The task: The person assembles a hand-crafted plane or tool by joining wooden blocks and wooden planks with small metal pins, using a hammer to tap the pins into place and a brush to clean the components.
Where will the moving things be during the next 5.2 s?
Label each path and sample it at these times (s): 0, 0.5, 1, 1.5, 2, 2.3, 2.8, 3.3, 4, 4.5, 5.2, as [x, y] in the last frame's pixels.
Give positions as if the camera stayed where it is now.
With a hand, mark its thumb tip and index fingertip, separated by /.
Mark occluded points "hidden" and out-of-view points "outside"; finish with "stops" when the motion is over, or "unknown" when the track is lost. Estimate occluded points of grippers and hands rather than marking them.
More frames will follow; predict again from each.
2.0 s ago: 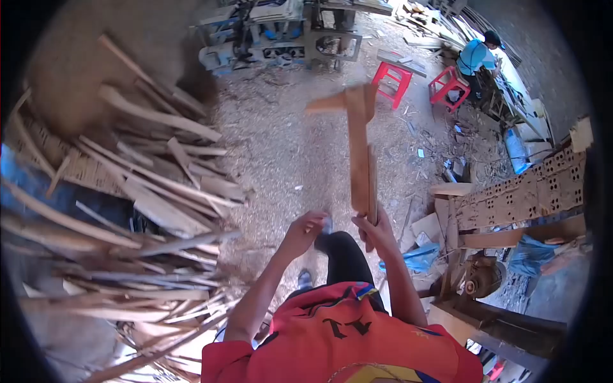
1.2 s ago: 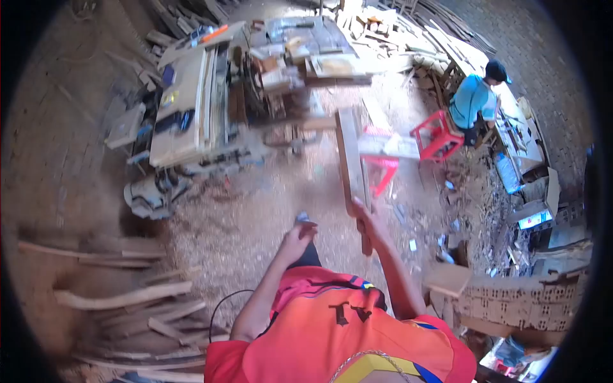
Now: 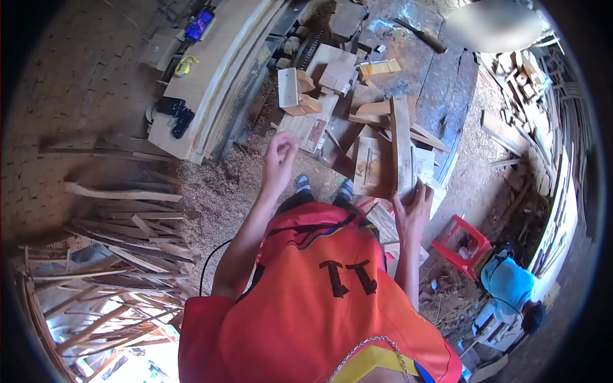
long T-shaped wooden assembly: [403, 151] [397, 148] [394, 138] [394, 138] [394, 138] [394, 138] [394, 138] [394, 138] [394, 138] [407, 135] [409, 138]
stack of curved wooden blocks with a pale board: [297, 92] [297, 92] [297, 89] [282, 94] [250, 90] [294, 106] [314, 110] [306, 112] stops
small curved wooden block: [308, 105] [308, 105] [309, 104] [288, 121] [311, 133] [356, 147] [402, 165] [383, 151] [373, 130] [379, 109] [380, 108]
left hand: [296, 146]/[290, 133] [308, 120]/[271, 85] [301, 105]/[278, 64] [258, 126]/[251, 64] [199, 92]/[226, 73] [290, 93]/[284, 73] [293, 83]/[301, 91] [282, 91]/[284, 93] [352, 123]/[347, 97] [371, 129]/[370, 117] [374, 124]/[369, 110]
right hand: [397, 194]/[421, 178] [395, 185]/[420, 167] [373, 179]/[390, 158] [281, 138]/[299, 113] [295, 147]/[314, 132] [335, 158]/[354, 150] [396, 175]/[410, 155] [389, 161]/[398, 141] [382, 143]/[389, 125] [397, 153]/[417, 134] [399, 160]/[417, 143]

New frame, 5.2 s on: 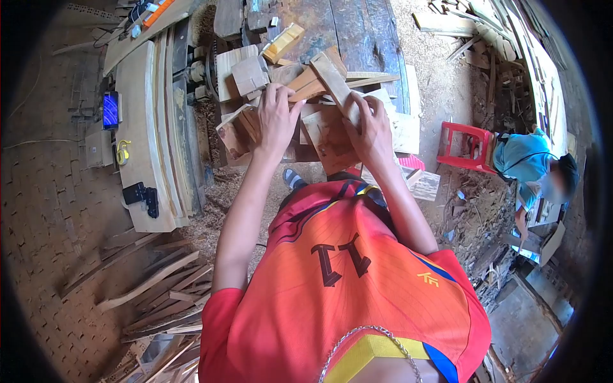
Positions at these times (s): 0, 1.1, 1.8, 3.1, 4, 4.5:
long T-shaped wooden assembly: [343, 96] [346, 95] [374, 93] [180, 213] [201, 156] [149, 230]
small curved wooden block: [302, 81] [306, 79] [328, 43] [156, 152] [159, 191] [167, 256]
left hand: [303, 102]/[290, 92] [304, 98]/[290, 77] [331, 71]/[309, 30] [179, 160]/[138, 142] [191, 177]/[129, 195] [180, 258]/[158, 263]
right hand: [349, 121]/[357, 94] [351, 121]/[360, 92] [362, 117]/[385, 84] [206, 198]/[225, 145] [266, 189]/[231, 145] [200, 264]/[165, 242]

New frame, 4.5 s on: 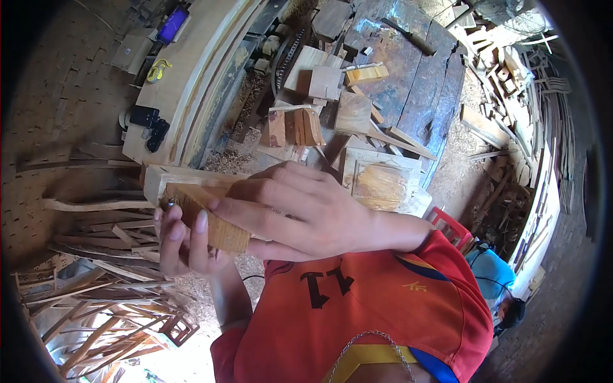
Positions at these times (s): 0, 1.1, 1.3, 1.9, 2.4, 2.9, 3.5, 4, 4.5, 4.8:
long T-shaped wooden assembly: [216, 182] [205, 195] [196, 196] [211, 209] [211, 212] [198, 223] [178, 235] [168, 244] [163, 250] [162, 250]
small curved wooden block: [211, 218] [184, 201] [179, 215] [188, 180] [192, 171] [174, 179] [142, 202] [126, 219] [115, 226] [115, 226]
left hand: [222, 226]/[191, 219] [219, 216]/[167, 168] [199, 210]/[186, 153] [202, 193]/[184, 158] [199, 194]/[182, 159] [191, 206]/[173, 167] [161, 221]/[150, 186] [147, 233]/[141, 198] [133, 238]/[133, 205] [134, 238]/[133, 207]
right hand: [249, 245]/[224, 204] [217, 225]/[207, 207] [210, 237]/[197, 212] [220, 207]/[214, 148] [219, 191]/[210, 129] [195, 198]/[188, 128] [162, 230]/[145, 148] [143, 245]/[121, 176] [136, 251]/[112, 196] [133, 255]/[114, 196]

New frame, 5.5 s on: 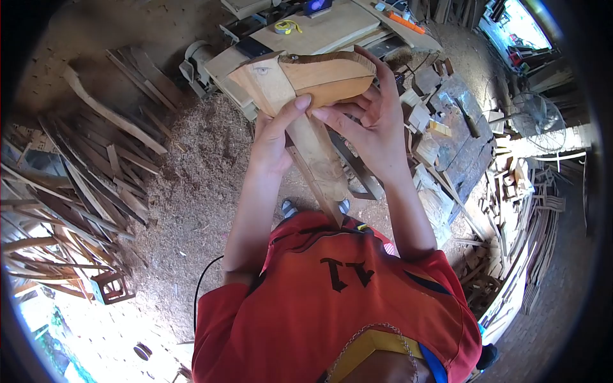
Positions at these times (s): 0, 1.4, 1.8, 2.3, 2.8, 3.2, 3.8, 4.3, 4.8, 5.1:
long T-shaped wooden assembly: [306, 137] [342, 115] [347, 122] [273, 168] [271, 166] [281, 160] [293, 152] [300, 146] [248, 178] [157, 291]
small curved wooden block: [327, 69] [298, 72] [306, 76] [230, 127] [245, 127] [255, 118] [269, 107] [274, 98] [210, 143] [129, 264]
left hand: [303, 99]/[303, 81] [300, 90]/[304, 73] [306, 90]/[304, 74] [233, 144]/[235, 133] [242, 140]/[245, 132] [254, 129]/[254, 123] [266, 118]/[270, 116] [271, 110]/[273, 106] [205, 173]/[213, 158] [140, 290]/[139, 277]
right hand: [322, 115]/[357, 53] [374, 146]/[373, 116] [384, 159]/[381, 142] [393, 126]/[396, 124] [380, 114]/[390, 123] [380, 114]/[389, 122] [382, 114]/[390, 121] [391, 114]/[395, 122] [314, 120]/[323, 118] [152, 273]/[120, 253]

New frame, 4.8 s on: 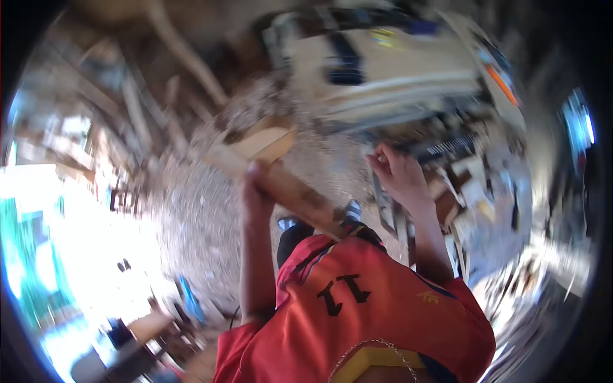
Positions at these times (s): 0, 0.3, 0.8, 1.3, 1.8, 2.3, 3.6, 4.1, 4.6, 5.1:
long T-shaped wooden assembly: [283, 187] [158, 246] [107, 276] [73, 263] [68, 275] [67, 278] [92, 329] [105, 347] [115, 362] [125, 371]
small curved wooden block: [259, 137] [142, 214] [95, 264] [65, 257] [62, 272] [63, 276] [92, 330] [104, 346] [113, 363] [123, 372]
left hand: [242, 166]/[257, 152] [143, 238]/[147, 226] [106, 268]/[106, 263] [77, 257]/[78, 257] [69, 266]/[70, 273] [69, 274]/[70, 276] [92, 329]/[93, 330] [104, 346]/[105, 347] [115, 361]/[116, 361] [125, 370]/[126, 369]
right hand: [369, 159]/[380, 158] [159, 234]/[136, 207] [100, 261]/[90, 266] [65, 252]/[62, 258] [63, 270]/[60, 273] [64, 275]/[62, 276] [86, 326]/[86, 331] [98, 344]/[98, 347] [112, 361]/[113, 364] [123, 371]/[124, 373]

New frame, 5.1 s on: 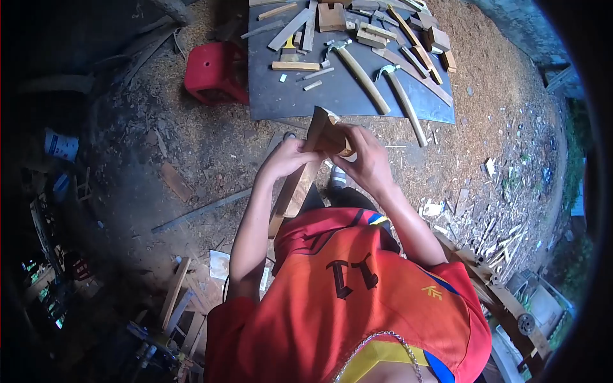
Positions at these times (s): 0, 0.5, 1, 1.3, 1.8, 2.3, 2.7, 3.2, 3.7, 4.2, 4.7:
long T-shaped wooden assembly: [302, 172] [282, 121] [287, 96] [276, 100] [283, 61] [269, 77] [243, 113] [226, 94] [253, 75] [257, 72] [248, 77]
small curved wooden block: [338, 137] hidden hidden hidden [299, 53] [310, 46] [280, 80] [266, 88] [269, 87] [273, 86] [276, 85]
left hand: [320, 157]/[319, 156] [317, 139]/[313, 127] [307, 115]/[315, 101] [306, 111]/[307, 93] [295, 81]/[271, 66] [250, 91]/[261, 93] [222, 102]/[232, 92] [214, 92]/[223, 79] [256, 80]/[251, 65] [267, 81]/[260, 70] [264, 96]/[261, 83]
right hand: [335, 157]/[342, 127] [324, 131]/[343, 118] [317, 112]/[341, 105] [315, 102]/[334, 84] [305, 73]/[305, 40] [306, 58]/[314, 37] [274, 88]/[279, 78] [261, 87]/[266, 88] [268, 84]/[270, 82] [274, 85]/[274, 80] [284, 92]/[277, 79]

